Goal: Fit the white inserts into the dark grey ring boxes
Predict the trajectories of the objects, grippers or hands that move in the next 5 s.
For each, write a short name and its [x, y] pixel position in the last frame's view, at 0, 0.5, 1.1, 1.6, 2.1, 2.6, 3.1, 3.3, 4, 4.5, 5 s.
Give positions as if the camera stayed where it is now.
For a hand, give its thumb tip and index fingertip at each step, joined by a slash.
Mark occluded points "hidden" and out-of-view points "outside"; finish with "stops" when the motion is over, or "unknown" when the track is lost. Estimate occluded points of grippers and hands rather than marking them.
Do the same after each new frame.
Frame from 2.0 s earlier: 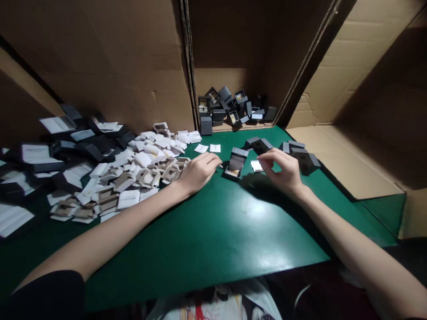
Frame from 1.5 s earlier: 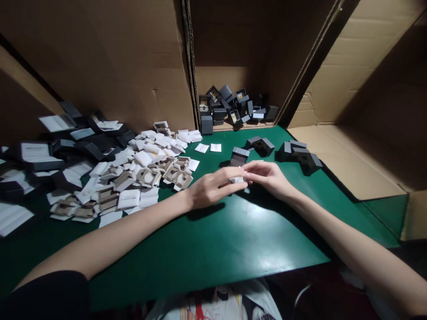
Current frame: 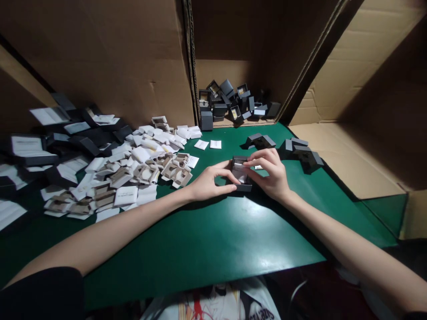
dark grey ring box: [241, 175] [242, 176] [241, 174] [243, 175] [246, 178] [248, 172] [251, 168] [251, 167] [254, 160] stops
flat white lid insert: [240, 170] [242, 169] [241, 168] [241, 171] [245, 174] [246, 171] [249, 167] [249, 167] hidden hidden hidden
folded white ring insert: hidden hidden hidden hidden hidden hidden [185, 156] [192, 154] [237, 183] [238, 181] [244, 173]
left hand: [237, 188]/[241, 187] [237, 188]/[242, 187] [236, 187]/[239, 188] [237, 192]/[241, 190] [238, 194]/[242, 191] [201, 152]/[209, 147] [188, 157]/[190, 160] [197, 150]/[202, 151] [239, 174]/[228, 174] [236, 175]/[234, 174] [230, 173]/[239, 169]
right hand: [246, 168]/[245, 168] [245, 166]/[247, 159] [248, 164]/[252, 157] [246, 165]/[249, 161] [247, 169]/[247, 156] [252, 166]/[249, 158] [255, 162]/[254, 153] [253, 164]/[253, 152] [241, 201]/[243, 182] [243, 190]/[242, 182] [247, 181]/[246, 174]

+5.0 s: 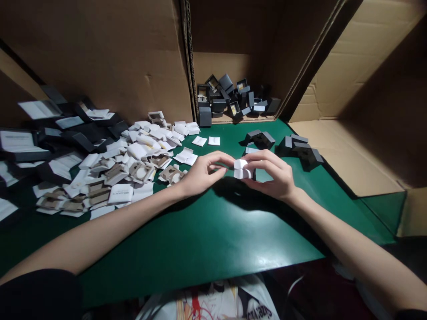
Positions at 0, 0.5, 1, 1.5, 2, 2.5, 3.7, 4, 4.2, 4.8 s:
dark grey ring box: [252, 155] [252, 155] [252, 155] [234, 173] [231, 167] [230, 169] [234, 171] [234, 166] [236, 161] [235, 161]
flat white lid insert: hidden [246, 154] [246, 154] hidden hidden hidden hidden hidden [236, 161] hidden
folded white ring insert: [242, 170] [254, 161] [262, 156] [240, 170] [236, 172] [233, 176] [235, 176] [230, 175] [230, 169] [230, 171]
left hand: [228, 170]/[237, 166] [233, 189]/[246, 178] [233, 188]/[245, 169] [238, 187]/[233, 149] [234, 185]/[235, 153] [235, 186]/[238, 155] [234, 186]/[241, 157] [230, 179]/[237, 150] [227, 172]/[228, 156] [229, 175]/[228, 171]
right hand: [245, 178]/[244, 171] [254, 168]/[252, 163] [264, 160]/[262, 155] [248, 177]/[244, 170] [245, 178]/[239, 175] [239, 183]/[232, 180] [249, 174]/[240, 171] [248, 173]/[239, 171] [246, 171]/[239, 170] [242, 171]/[239, 171]

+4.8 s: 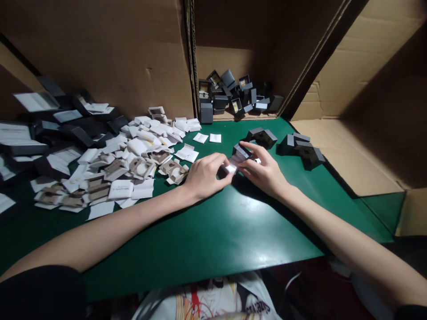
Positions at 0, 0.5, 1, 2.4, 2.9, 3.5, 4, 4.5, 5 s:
left hand: [230, 173]/[229, 168] [229, 170]/[229, 171] [232, 170]/[231, 170] [231, 170]/[229, 172] [232, 172]/[227, 175] [237, 185]/[244, 181] [238, 190]/[252, 184] [236, 193]/[249, 186] [235, 194]/[244, 190]
right hand: [244, 168]/[240, 168] [240, 167]/[240, 169] [240, 167]/[241, 171] [240, 168]/[240, 170] [241, 169]/[240, 171] [249, 166]/[243, 166] [259, 163]/[245, 168] [257, 165]/[244, 169] [254, 166]/[244, 168]

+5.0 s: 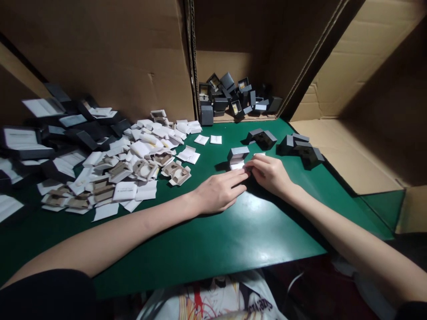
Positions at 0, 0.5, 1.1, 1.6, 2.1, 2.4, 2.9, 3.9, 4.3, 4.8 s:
dark grey ring box: [238, 158] [238, 158] [238, 158] [238, 158] [238, 162] [234, 178] [234, 202] outside [18, 131] [38, 133]
folded white ring insert: [237, 166] [237, 166] [237, 166] [237, 166] [237, 171] [230, 191] [228, 200] hidden hidden hidden
left hand: [237, 194]/[246, 190] [237, 195]/[244, 191] [237, 193]/[242, 191] [237, 193]/[241, 191] [240, 196]/[246, 194] [227, 176]/[239, 157] [226, 195]/[251, 190] outside [24, 115]/[13, 110] [197, 153]/[199, 121]
right hand: [255, 166]/[245, 169] [258, 167]/[249, 172] [260, 170]/[251, 177] [259, 171]/[242, 163] [265, 164]/[252, 160] [255, 173]/[242, 167] [252, 176]/[242, 173] [253, 172]/[245, 170] [252, 170]/[244, 171] [258, 158]/[252, 152]

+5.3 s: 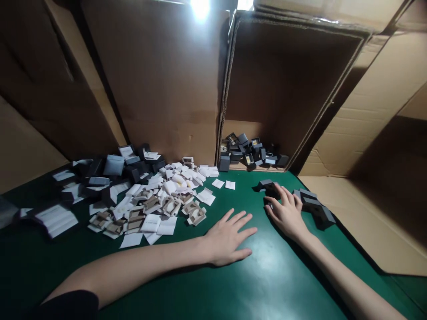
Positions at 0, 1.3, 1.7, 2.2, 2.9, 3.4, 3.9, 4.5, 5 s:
flat white lid insert: hidden [265, 223] [260, 212] [254, 201] [258, 207] stops
left hand: [255, 254]/[259, 230] [254, 248]/[261, 229] [252, 251]/[259, 232] [251, 250]/[258, 232] [252, 249]/[259, 233] [249, 246]/[256, 237] [249, 245]/[256, 238] [248, 245]/[255, 237] [254, 240]/[258, 234]
right hand: [269, 204]/[267, 199] [263, 214]/[264, 217] [260, 200]/[263, 211] [251, 189]/[256, 200] [259, 186]/[257, 196] [264, 185]/[260, 187] [259, 190]/[257, 191] stops

